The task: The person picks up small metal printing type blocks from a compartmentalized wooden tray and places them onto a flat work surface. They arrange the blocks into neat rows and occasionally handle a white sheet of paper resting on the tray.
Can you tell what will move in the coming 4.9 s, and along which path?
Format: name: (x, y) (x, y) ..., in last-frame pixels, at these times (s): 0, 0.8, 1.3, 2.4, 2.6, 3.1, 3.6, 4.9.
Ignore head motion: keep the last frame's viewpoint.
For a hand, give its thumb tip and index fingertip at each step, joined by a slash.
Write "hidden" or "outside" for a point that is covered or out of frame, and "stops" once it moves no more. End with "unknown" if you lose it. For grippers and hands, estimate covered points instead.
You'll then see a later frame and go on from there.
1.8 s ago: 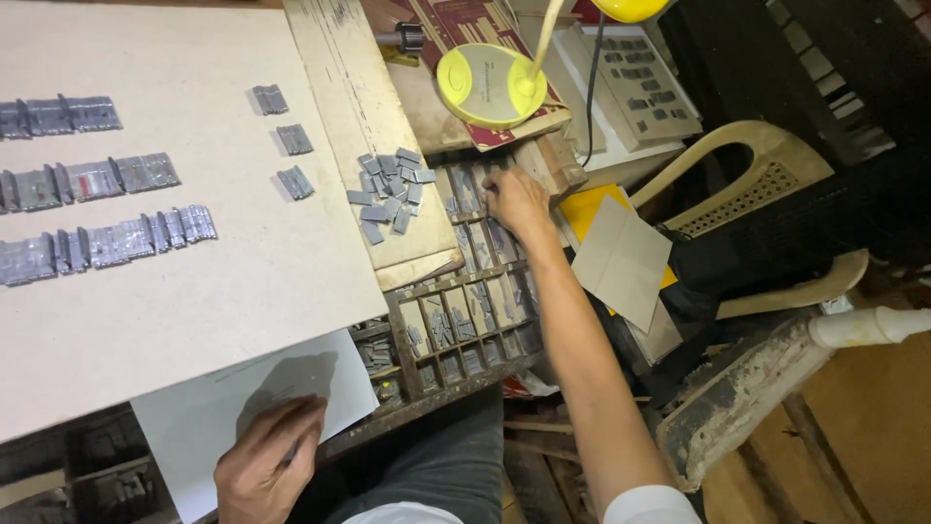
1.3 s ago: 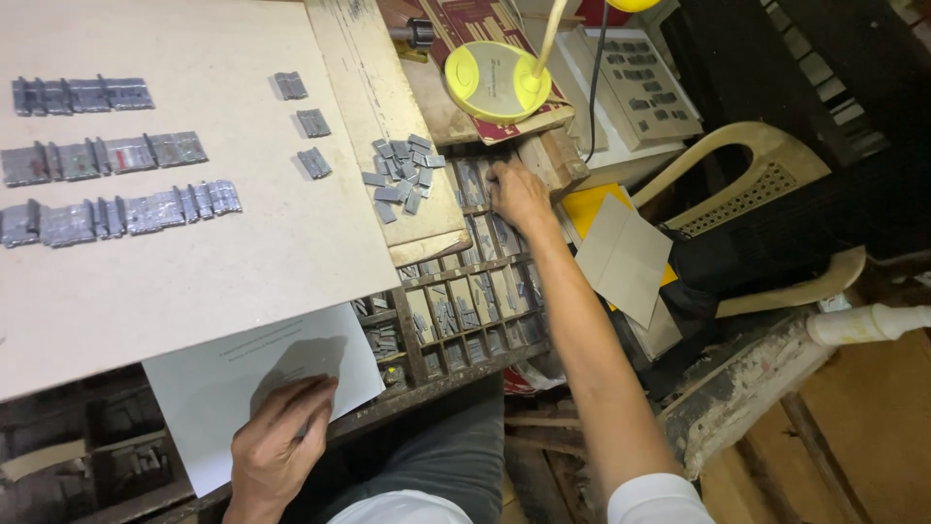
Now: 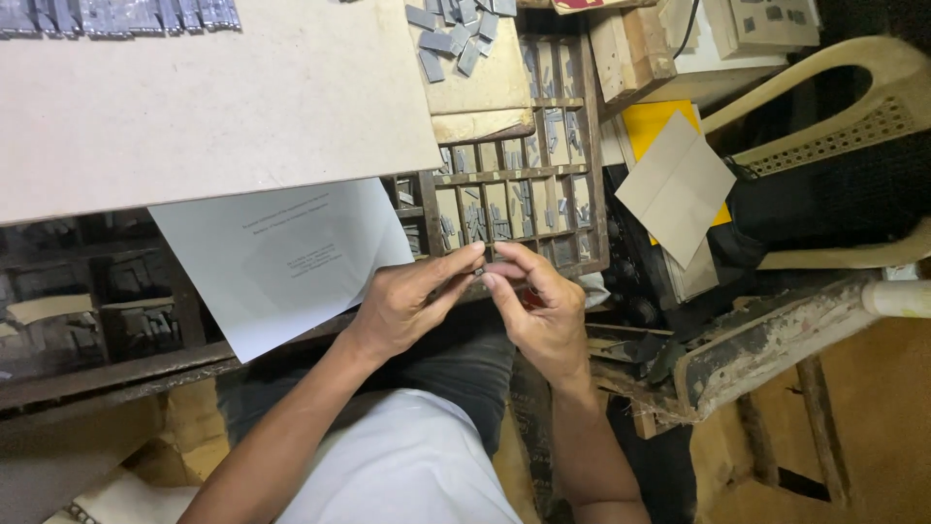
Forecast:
small stack of metal type: (468, 272) (370, 294) (336, 292) (366, 295) (401, 290) (436, 286) (439, 285) (372, 293)
thin metal type piece: hidden hidden hidden (490, 233) (492, 250) (453, 277) hidden hidden
left hand: (469, 277)/(484, 246) (406, 278)/(413, 267) (370, 268)/(377, 257) (392, 272)/(404, 258) (423, 277)/(432, 259) (440, 285)/(450, 257) (447, 288)/(448, 256) (414, 280)/(416, 269)
right hand: (489, 279)/(497, 247) (503, 228)/(494, 206) (429, 114)/(432, 105) (498, 237)/(503, 221) (502, 254)/(502, 243) (457, 283)/(456, 270) (475, 287)/(472, 261) (549, 228)/(546, 216)

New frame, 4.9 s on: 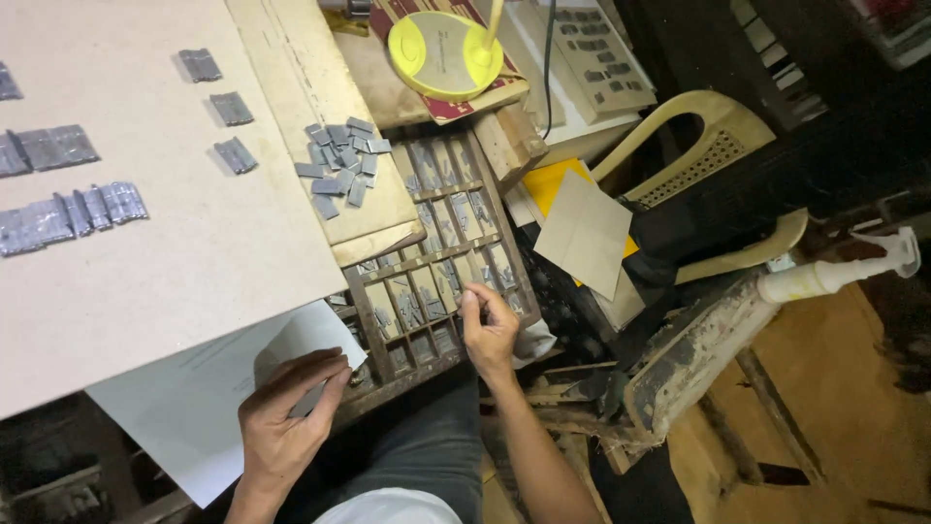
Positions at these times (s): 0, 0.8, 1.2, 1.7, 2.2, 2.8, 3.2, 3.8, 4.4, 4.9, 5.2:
small stack of metal type: (308, 399) (332, 384) (346, 384) (311, 412) (261, 414) (268, 415) (266, 414) (263, 435) (273, 426) stops
left hand: (348, 376)/(347, 365) (345, 380)/(339, 356) (361, 382)/(350, 354) (341, 386)/(345, 373) (298, 384)/(297, 369) (297, 399)/(273, 366) (296, 399)/(275, 368) (304, 397)/(296, 390) (314, 397)/(308, 386) stops
right hand: (469, 295)/(464, 285) (461, 291)/(458, 284) (462, 290)/(459, 282) (475, 286)/(469, 280) (491, 211)/(487, 196) (485, 215)/(482, 205) (504, 208)/(502, 202) (514, 214)/(509, 207) (508, 215)/(504, 209) (489, 214)/(484, 214) (510, 212)/(503, 217)

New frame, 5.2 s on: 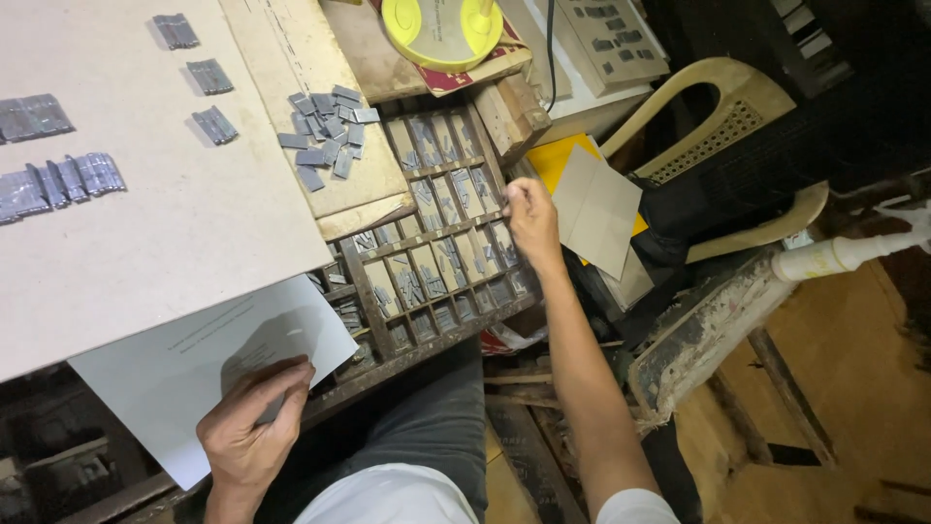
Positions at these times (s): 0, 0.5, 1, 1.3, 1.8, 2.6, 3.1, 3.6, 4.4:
small stack of metal type: (272, 408) (331, 390) (401, 337) (403, 347) (398, 349) (400, 347) (392, 359) (266, 409) (274, 401)
thin metal type piece: (508, 207) (496, 268) (429, 307) (430, 329) (432, 334) hidden hidden hidden hidden
left hand: (310, 381)/(304, 368) (369, 365)/(366, 351) (415, 338)/(414, 308) (415, 345)/(413, 320) (405, 349)/(403, 324) (404, 351)/(396, 318) (386, 364)/(410, 350) (299, 381)/(305, 371) (308, 371)/(308, 359)
right hand: (512, 190)/(505, 195) (504, 260)/(496, 254) (449, 302)/(441, 295) (444, 314)/(439, 303) (451, 325)/(443, 323) (452, 339)/(423, 333) (432, 345)/(407, 347) (514, 271)/(508, 262) (479, 267)/(478, 269)

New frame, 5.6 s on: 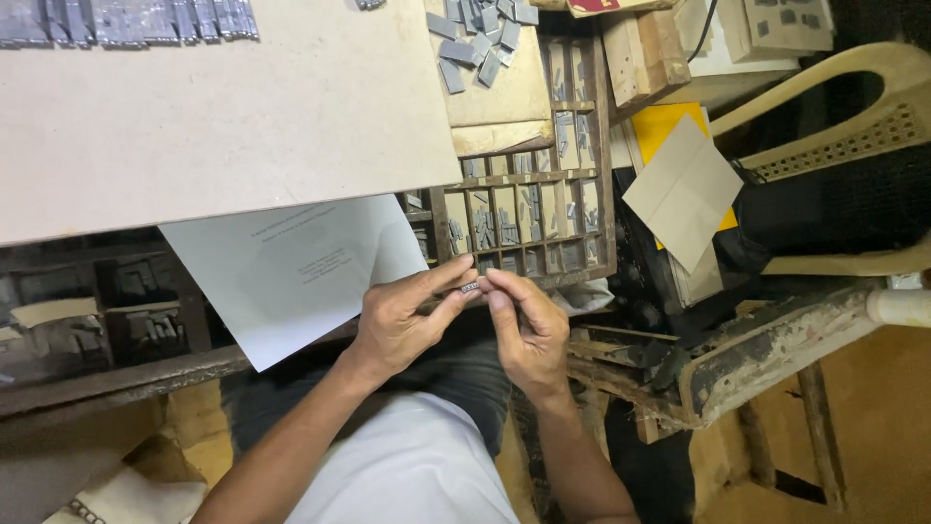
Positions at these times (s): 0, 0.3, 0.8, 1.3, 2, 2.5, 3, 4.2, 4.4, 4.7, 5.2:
small stack of metal type: (465, 288) (468, 293) (406, 307) (407, 297) (414, 297) (414, 297) (400, 304) (393, 308) (416, 296) (405, 295) (413, 288)
left hand: (467, 291)/(471, 257) (470, 295)/(475, 263) (445, 292)/(450, 277) (421, 292)/(429, 267) (427, 298)/(424, 264) (427, 299)/(425, 269) (424, 294)/(429, 274) (433, 301)/(432, 288) (433, 301)/(428, 279) (428, 291)/(424, 266) (425, 287)/(427, 258)
right hand: (493, 291)/(486, 271) (497, 298)/(498, 269) (498, 294)/(486, 282) (495, 259)/(487, 250) (497, 257)/(492, 247) stops

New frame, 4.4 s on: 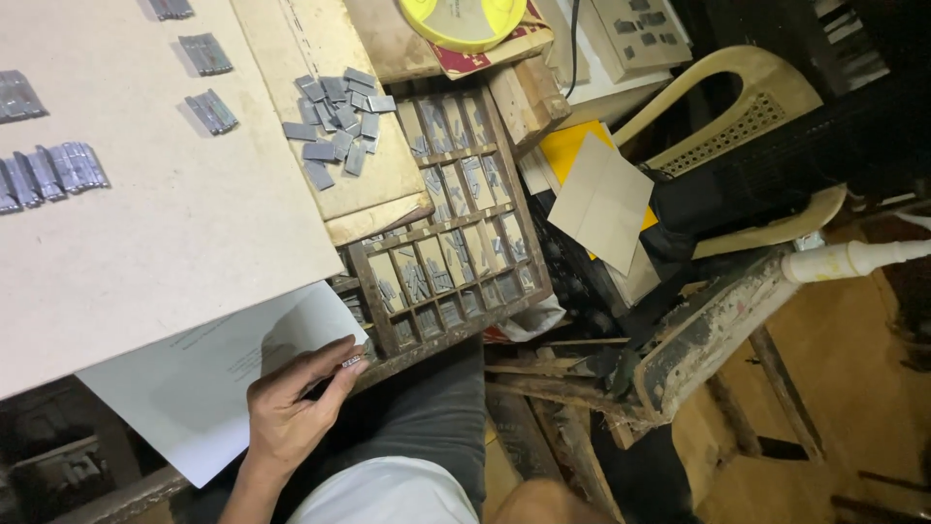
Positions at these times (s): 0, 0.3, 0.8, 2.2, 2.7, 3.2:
small stack of metal type: (345, 365) (335, 366) (340, 357) (322, 379) (375, 336) (383, 356)
thin metal type piece: hidden hidden hidden (442, 222) (407, 314) (403, 341)
left hand: (363, 366)/(354, 346) (359, 356)/(348, 333) (353, 353)/(348, 325) (352, 353)/(352, 336) (380, 337)/(376, 309) (382, 356)/(390, 324)

